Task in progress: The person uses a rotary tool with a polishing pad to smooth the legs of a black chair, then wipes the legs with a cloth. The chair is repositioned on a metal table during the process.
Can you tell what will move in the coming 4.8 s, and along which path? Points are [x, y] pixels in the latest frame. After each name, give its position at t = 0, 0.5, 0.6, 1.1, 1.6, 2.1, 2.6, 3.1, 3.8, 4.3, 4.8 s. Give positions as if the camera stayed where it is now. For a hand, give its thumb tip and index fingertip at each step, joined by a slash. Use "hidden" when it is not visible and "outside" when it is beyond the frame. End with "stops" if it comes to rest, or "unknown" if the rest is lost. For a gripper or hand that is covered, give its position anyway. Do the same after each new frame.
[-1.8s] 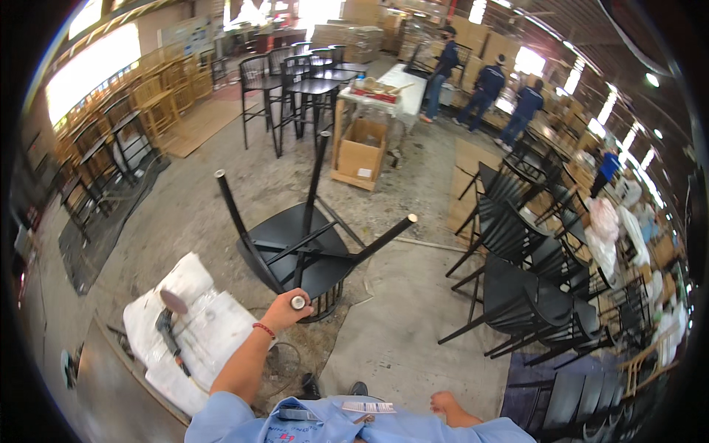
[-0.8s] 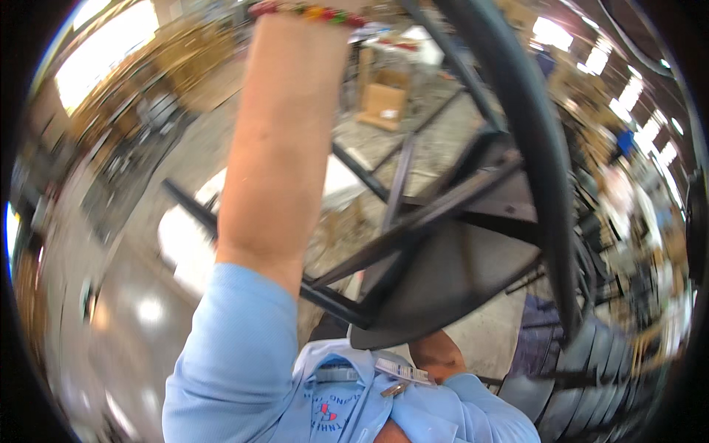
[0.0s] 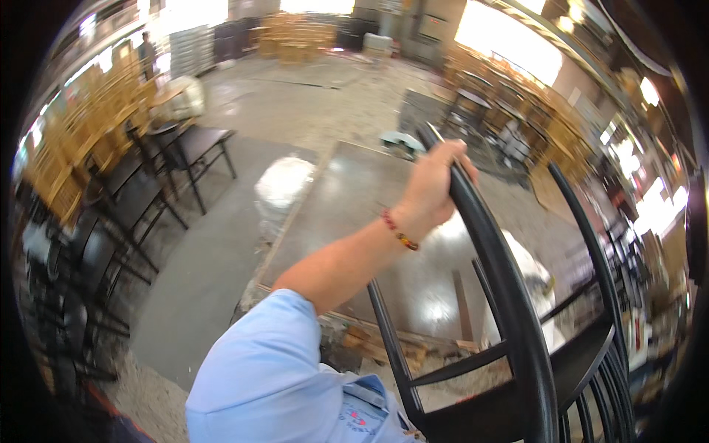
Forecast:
black wooden chair: [521, 393] [513, 265] [503, 232] [409, 146] [429, 138] [424, 141] [381, 108] [368, 110] [414, 149] [405, 142] [397, 125]
small wooden block: hidden hidden hidden hidden hidden hidden hidden hidden [327, 255] [332, 241] [374, 245]
left hand: [459, 142]/[461, 155] [371, 159]/[373, 156] [344, 206]/[363, 191] [322, 151]/[325, 146] [341, 102]/[341, 108] [324, 102]/[323, 105] [307, 91]/[300, 93] [312, 93]/[308, 96] [346, 111]/[345, 115] [338, 109]/[341, 112] [312, 98]/[323, 105]
right hand: [489, 390]/[476, 382] [500, 335]/[490, 332] [498, 324]/[489, 320] [461, 212]/[455, 203] [449, 180]/[442, 175] [410, 415]/[407, 416] [450, 366]/[445, 367] [461, 336]/[454, 343] [333, 258]/[330, 262] [333, 254]/[332, 265] [467, 370]/[459, 371]

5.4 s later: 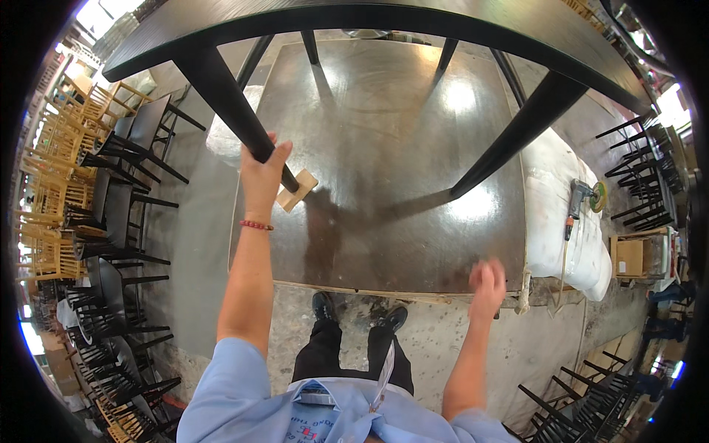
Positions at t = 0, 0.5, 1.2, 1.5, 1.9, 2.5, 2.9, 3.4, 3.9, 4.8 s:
black wooden chair: [377, 16] [376, 4] outside outside outside outside outside outside outside outside
left hand: [286, 141]/[269, 137] [305, 120]/[297, 126] [334, 114]/[325, 118] [328, 112]/[318, 116] [330, 112]/[321, 116] [333, 106]/[324, 111] [331, 107]/[322, 109] [333, 107]/[327, 113] [329, 106]/[321, 110] [328, 107]/[317, 111]
right hand: [486, 266]/[490, 258] [483, 134]/[487, 140] [481, 92]/[485, 96] [479, 91]/[483, 95] [479, 88]/[482, 93] [478, 87]/[482, 89] [477, 85]/[480, 88] [478, 83]/[479, 88] [474, 81]/[477, 86] [473, 80]/[477, 86]

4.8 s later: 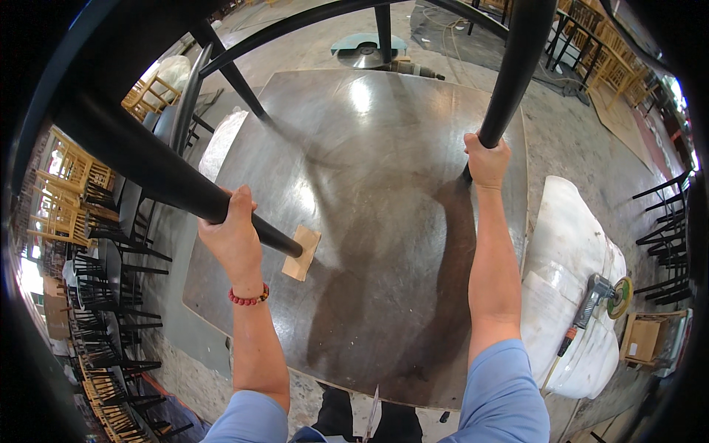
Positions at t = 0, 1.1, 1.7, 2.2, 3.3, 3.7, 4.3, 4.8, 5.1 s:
black wooden chair: [299, 18] [305, 19] [275, 48] outside [432, 116] [448, 117] [443, 111] [338, 96] [337, 61]
left hand: [242, 186]/[231, 190] [223, 211]/[216, 215] [200, 215]/[196, 216] [194, 219]/[193, 222] [222, 171]/[218, 174] [232, 150]/[226, 154] [231, 153]/[226, 153] [212, 184]/[208, 183] [201, 221]/[202, 205]
right hand: [468, 131]/[474, 139] [473, 195]/[479, 201] [399, 326]/[420, 324] [383, 332]/[398, 327] [375, 336]/[376, 343] [366, 333]/[367, 339] [362, 333]/[364, 339] [388, 336]/[393, 338] [427, 310]/[440, 315]

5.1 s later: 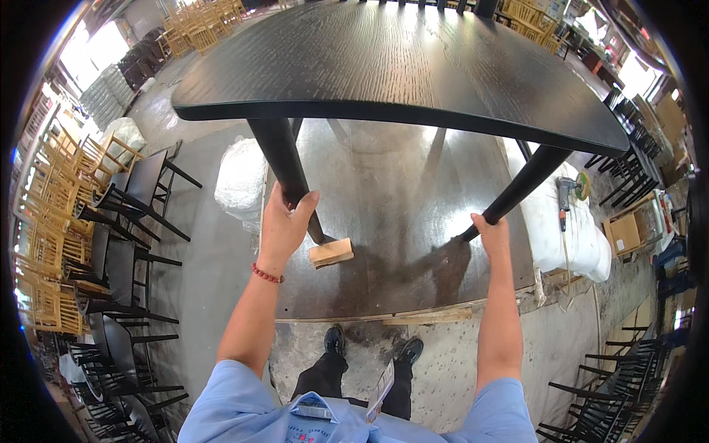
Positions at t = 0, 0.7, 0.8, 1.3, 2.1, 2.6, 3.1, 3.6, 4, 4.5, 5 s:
black wooden chair: [404, 72] [397, 67] [398, 64] [461, 62] [425, 80] [439, 74] [542, 89] [484, 81] [456, 70] [453, 38] [448, 34]
small wooden block: [331, 253] [331, 253] [331, 253] [331, 253] [293, 241] [297, 238] [421, 263] [421, 257] [391, 208] stops
left hand: [314, 191]/[303, 183] [285, 165]/[268, 149] [299, 172]/[284, 161] [339, 286]/[329, 249] [307, 247]/[296, 234] [304, 249]/[303, 237] [420, 273]/[423, 256] [409, 256]/[400, 232] [298, 138]/[288, 141] [299, 97]/[292, 101] [295, 64]/[289, 70]
right hand: [473, 214]/[481, 216] [509, 170]/[517, 168] [496, 180]/[502, 180] [469, 212]/[473, 215] [460, 234]/[461, 240] [458, 236]/[457, 240] [455, 235]/[456, 238] [452, 237]/[453, 241] [441, 237]/[445, 239] [420, 203]/[422, 207] [419, 198]/[422, 202]

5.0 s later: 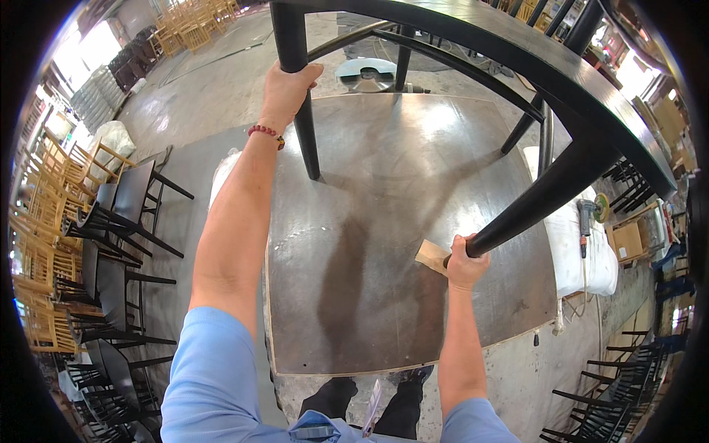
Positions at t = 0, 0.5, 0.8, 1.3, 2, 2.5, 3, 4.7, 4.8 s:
black wooden chair: [521, 50] [515, 45] [510, 45] [502, 40] [488, 41] [463, 69] [443, 102] [538, 138] [547, 138]
small wooden block: [433, 258] [433, 258] [433, 258] [433, 258] [433, 258] [433, 258] [497, 287] [487, 320] [487, 320]
left hand: [322, 62]/[311, 69] [317, 65]/[308, 70] [318, 67]/[306, 70] [315, 66]/[305, 70] [314, 70]/[304, 73] [314, 141]/[300, 147] [320, 223]/[306, 229] [168, 253]/[205, 228] [326, 284]/[299, 230]
right hand: [460, 235]/[462, 241] [458, 231]/[462, 239] [460, 229]/[463, 236] [459, 228]/[461, 236] [459, 224]/[464, 231] [490, 241]/[493, 243] [490, 266]/[498, 254] [646, 221]/[629, 225] [573, 260]/[569, 250]

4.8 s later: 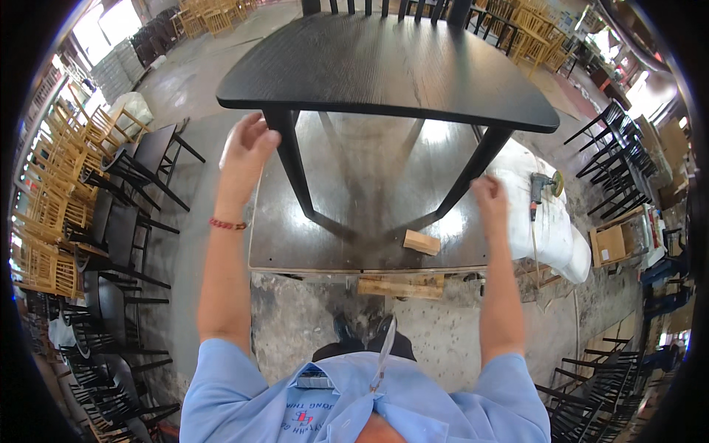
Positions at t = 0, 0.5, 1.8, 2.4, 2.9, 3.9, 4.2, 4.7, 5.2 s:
black wooden chair: [388, 72] [371, 59] [350, 33] [352, 32] [352, 31] [353, 28] [355, 28] [357, 36] [383, 88]
left hand: [273, 124]/[270, 117] [302, 120]/[285, 112] [331, 103]/[312, 98] [334, 102]/[313, 97] [334, 101]/[314, 97] [334, 100]/[315, 96] [335, 99]/[317, 94] [334, 101]/[315, 98] [279, 151]/[274, 149]
right hand: [477, 178]/[480, 176] [437, 153]/[441, 155] [429, 109]/[432, 111] [428, 107]/[431, 110] [429, 106]/[431, 110] [426, 104]/[429, 108] [426, 104]/[430, 108] [423, 104]/[428, 107] [431, 179]/[433, 175]

